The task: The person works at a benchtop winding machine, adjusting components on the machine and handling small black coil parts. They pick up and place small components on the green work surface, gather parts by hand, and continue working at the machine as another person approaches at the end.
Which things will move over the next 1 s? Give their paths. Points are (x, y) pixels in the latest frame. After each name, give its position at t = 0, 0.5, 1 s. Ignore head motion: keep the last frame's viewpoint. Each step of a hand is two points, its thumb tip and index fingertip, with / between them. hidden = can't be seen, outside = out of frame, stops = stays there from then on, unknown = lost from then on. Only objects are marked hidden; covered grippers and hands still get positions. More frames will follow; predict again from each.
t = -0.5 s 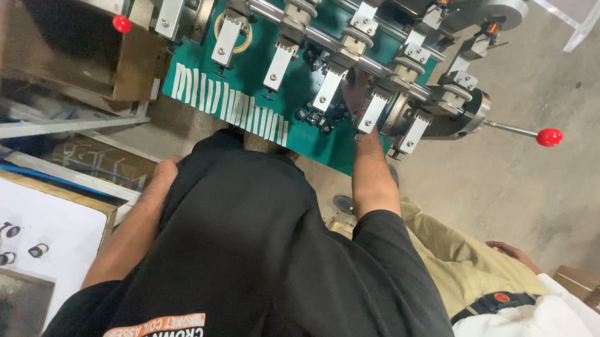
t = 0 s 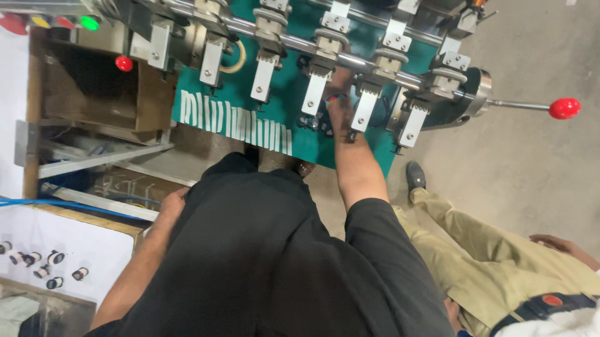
left hand: (198, 188)/(198, 179) (193, 164)/(194, 160) (189, 140)/(194, 141)
right hand: (313, 76)/(324, 53) (327, 61)/(339, 45) (283, 207)/(294, 211)

